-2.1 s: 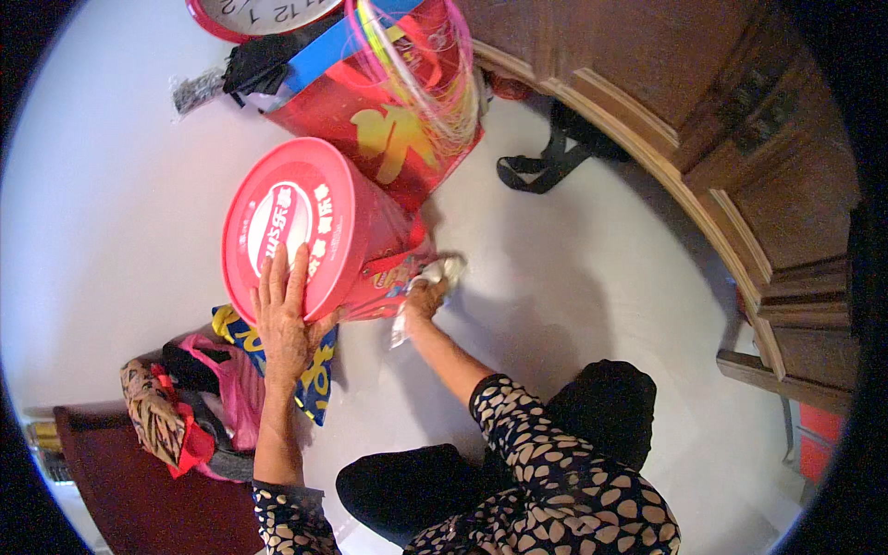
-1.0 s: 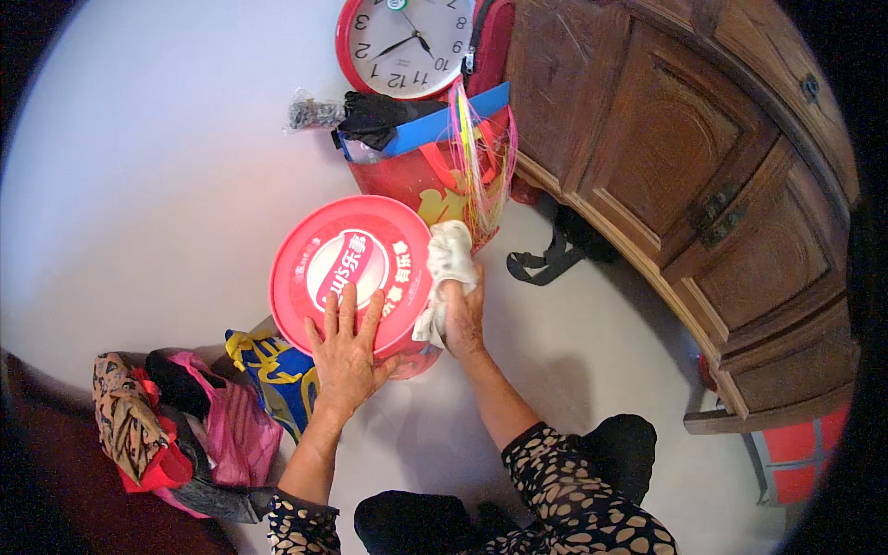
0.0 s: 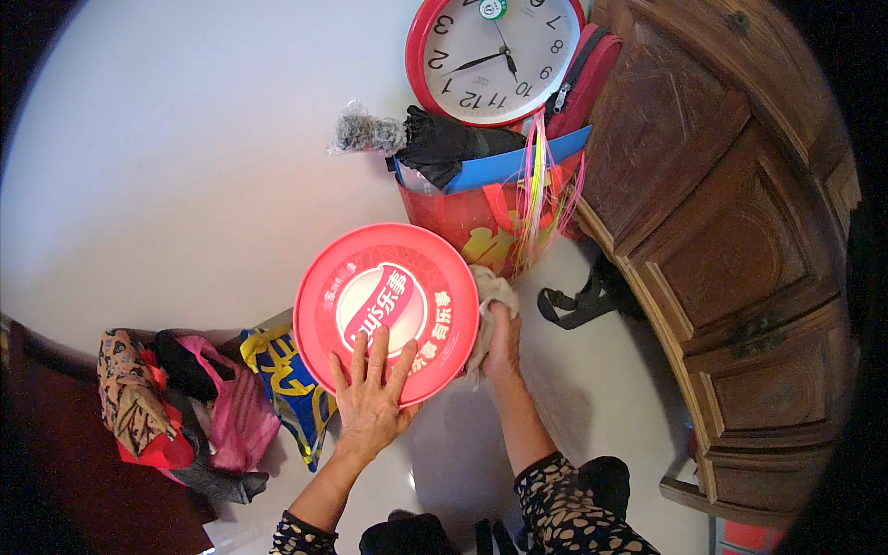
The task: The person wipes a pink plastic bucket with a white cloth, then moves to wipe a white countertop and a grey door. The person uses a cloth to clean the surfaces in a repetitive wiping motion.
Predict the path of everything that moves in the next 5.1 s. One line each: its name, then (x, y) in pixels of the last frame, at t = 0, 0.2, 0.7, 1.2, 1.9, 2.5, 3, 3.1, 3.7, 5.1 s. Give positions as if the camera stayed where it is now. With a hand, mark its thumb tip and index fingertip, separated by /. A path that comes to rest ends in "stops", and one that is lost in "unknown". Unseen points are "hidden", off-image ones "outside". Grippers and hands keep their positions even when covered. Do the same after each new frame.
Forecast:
white cloth: (491, 302) (477, 363) (489, 502) hidden hidden hidden hidden hidden hidden hidden
left hand: (418, 404)/(411, 346) (412, 410)/(411, 343) (439, 464)/(438, 437) outside unknown
right hand: (493, 299)/(486, 285) (478, 351)/(479, 339) (479, 469)/(494, 449) unknown

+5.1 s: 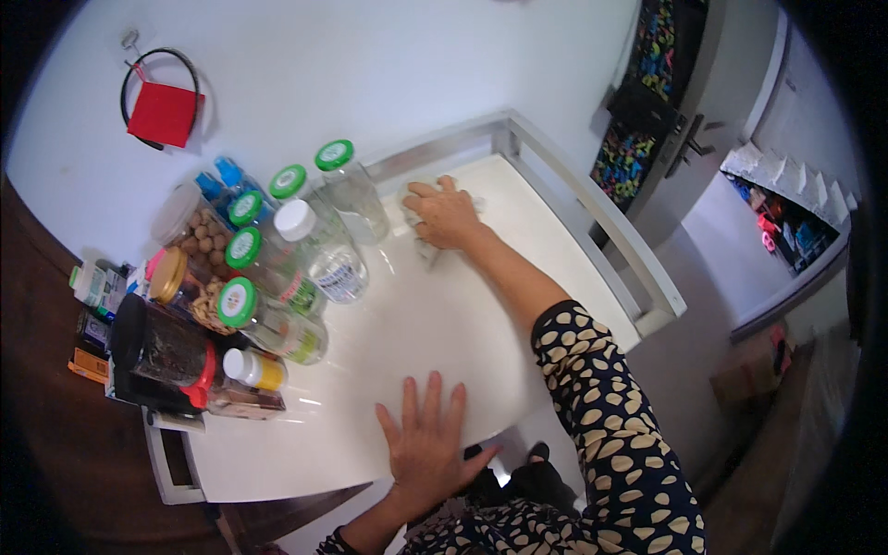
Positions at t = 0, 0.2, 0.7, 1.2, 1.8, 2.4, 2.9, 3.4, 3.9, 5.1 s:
white cloth: (436, 229) (424, 260) (540, 352) (544, 343) (402, 333) (373, 416) (548, 375) (614, 272) (677, 312) (485, 136)
left hand: (492, 448)/(456, 387) (495, 435)/(437, 375) (463, 408)/(422, 368) (478, 411)/(437, 376) (291, 461)/(281, 451) (277, 438)/(263, 431) (348, 434)/(343, 428) (531, 369)/(520, 349) (531, 368)/(509, 343) (532, 371)/(509, 345)
right hand: (425, 226)/(409, 208) (420, 284)/(402, 264) (536, 370)/(518, 346) (546, 368)/(529, 340) (413, 346)/(390, 314) (386, 439)/(354, 419) (556, 399)/(536, 378) (622, 286)/(599, 262) (638, 310)/(624, 292) (504, 125)/(506, 116)

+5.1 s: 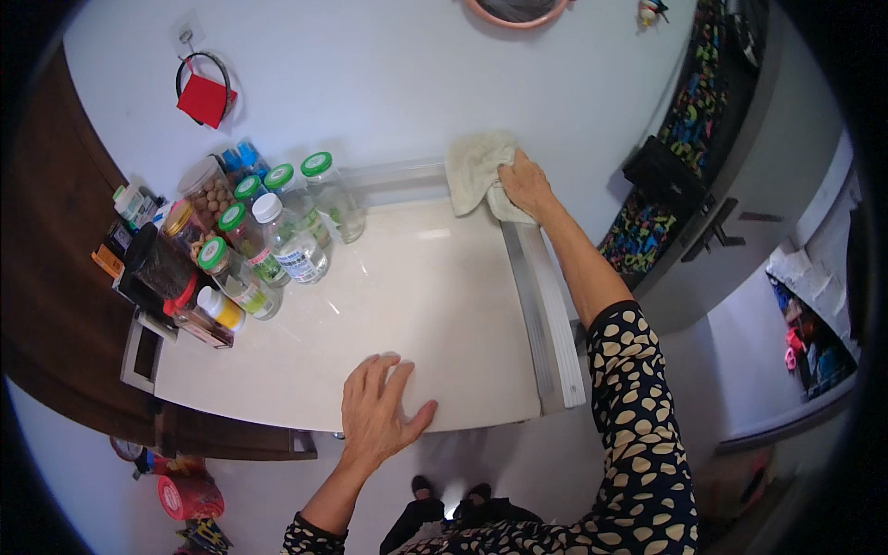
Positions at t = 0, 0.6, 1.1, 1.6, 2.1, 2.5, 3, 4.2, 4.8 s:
white cloth: (483, 173) (606, 288) (519, 274) (492, 251) (478, 321) (517, 354) (630, 402) (748, 170) (767, 192)
left hand: (426, 402)/(408, 368) (428, 398)/(413, 369) (487, 424)/(475, 365) (525, 424)/(476, 349) (530, 413)/(494, 345) (524, 411)/(498, 354) (537, 423)/(506, 384) (711, 165)/(699, 139) (672, 153)/(658, 166)
right hand: (501, 167)/(512, 159) (620, 294)/(617, 287) (513, 294)/(537, 254) (480, 254)/(480, 232) (494, 345)/(481, 333) (511, 362)/(495, 345) (617, 396)/(613, 381) (728, 181)/(743, 170) (754, 193)/(765, 185)

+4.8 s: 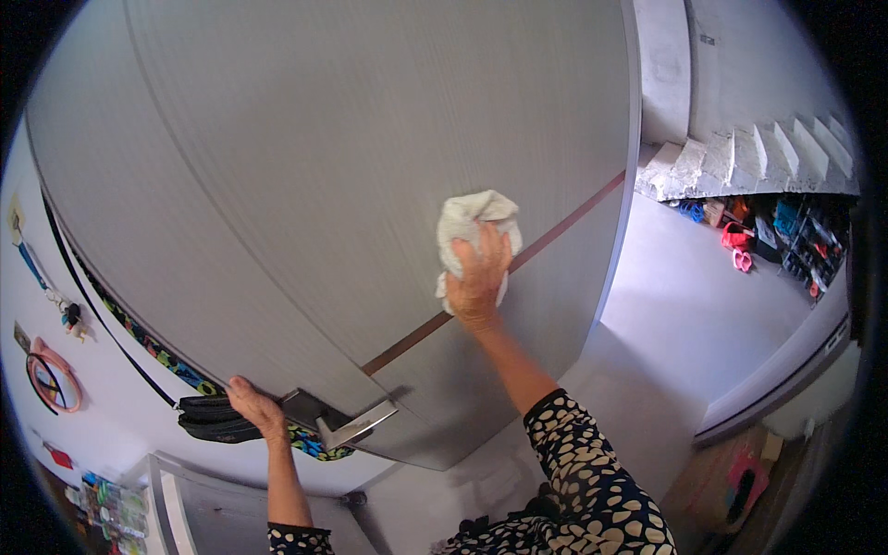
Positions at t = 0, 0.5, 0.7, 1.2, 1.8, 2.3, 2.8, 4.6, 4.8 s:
white cloth: (476, 239) (568, 229) (531, 215) (485, 190) (612, 171) (565, 137) (504, 183) (442, 32) (420, 47)
left hand: (230, 375)/(245, 385) (213, 394)/(214, 385) (216, 390)/(220, 383) (208, 389)/(218, 379) (243, 410)/(216, 415) (271, 398)/(235, 408) (270, 398)/(236, 407) (293, 387)/(249, 399) (292, 390)/(247, 403)
right hand: (450, 263)/(452, 241) (562, 226)/(577, 206) (508, 237)/(526, 202) (471, 218)/(457, 200) (609, 166)/(621, 146) (538, 160)/(545, 121) (489, 216)/(476, 203) (433, 73)/(399, 21) (400, 101)/(368, 47)

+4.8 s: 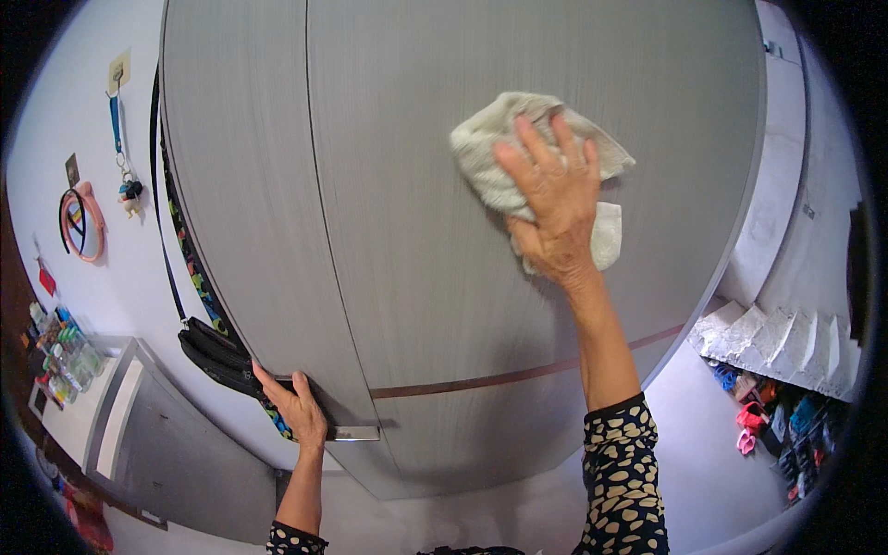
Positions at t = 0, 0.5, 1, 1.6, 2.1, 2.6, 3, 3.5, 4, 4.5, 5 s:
white cloth: (534, 166) (409, 346) (395, 129) (331, 349) (247, 185) (286, 309) (313, 304) (296, 258) (377, 364) (383, 165) (329, 133)
left hand: (295, 374)/(252, 362) (303, 369)/(256, 357) (312, 369)/(264, 358) (299, 378)/(270, 356) (305, 377)/(272, 355) (299, 385)/(275, 359) (304, 378)/(267, 357) (295, 388)/(267, 361) (308, 378)/(271, 362) (316, 382)/(264, 363) (315, 385)/(266, 363)
right hand: (498, 201)/(488, 152) (394, 370)/(363, 366) (394, 161)/(344, 111) (326, 370)/(296, 364) (260, 216)/(200, 199) (282, 341)/(250, 331) (315, 328)/(278, 318) (293, 288)/(256, 276) (367, 385)/(338, 381) (381, 194)/(352, 141) (323, 147)/(271, 113)

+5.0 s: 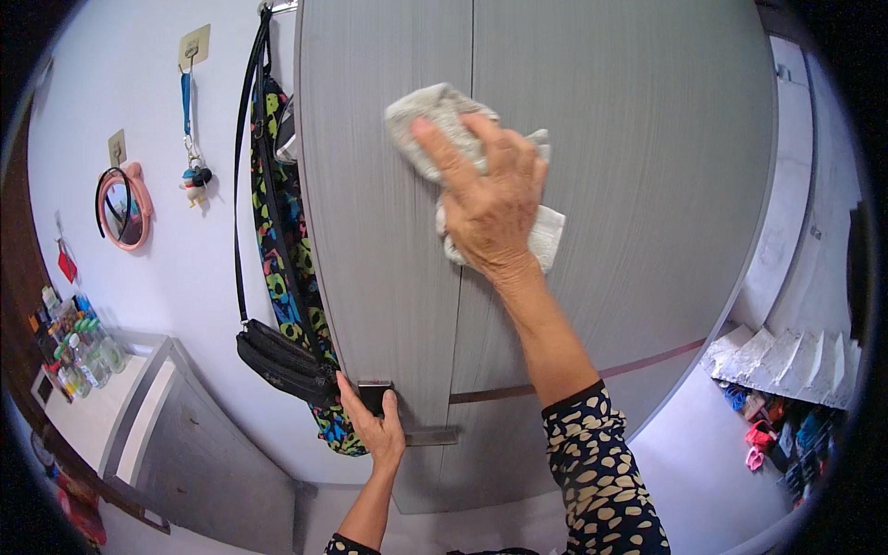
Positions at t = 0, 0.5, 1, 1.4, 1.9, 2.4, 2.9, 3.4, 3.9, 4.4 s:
white cloth: (465, 160) (580, 182) (361, 165) (534, 146) (666, 189) (624, 170) (696, 178) (727, 213) (684, 206) (733, 199)
left hand: (386, 394)/(335, 373) (391, 394)/(336, 375) (390, 395)/(338, 377) (378, 397)/(331, 375) (362, 398)/(317, 376) (542, 373)/(534, 340) (567, 353)/(560, 324) (572, 352)/(560, 324) (584, 349)/(576, 322) (610, 344)/(605, 317)
right hand: (449, 170)/(417, 131) (578, 173)/(601, 122) (358, 180)/(305, 145) (525, 158)/(507, 95) (663, 186)/(682, 148) (613, 181)/(610, 142) (689, 186)/(696, 148) (725, 209)/(742, 184) (670, 213)/(678, 194) (725, 197)/(739, 174)

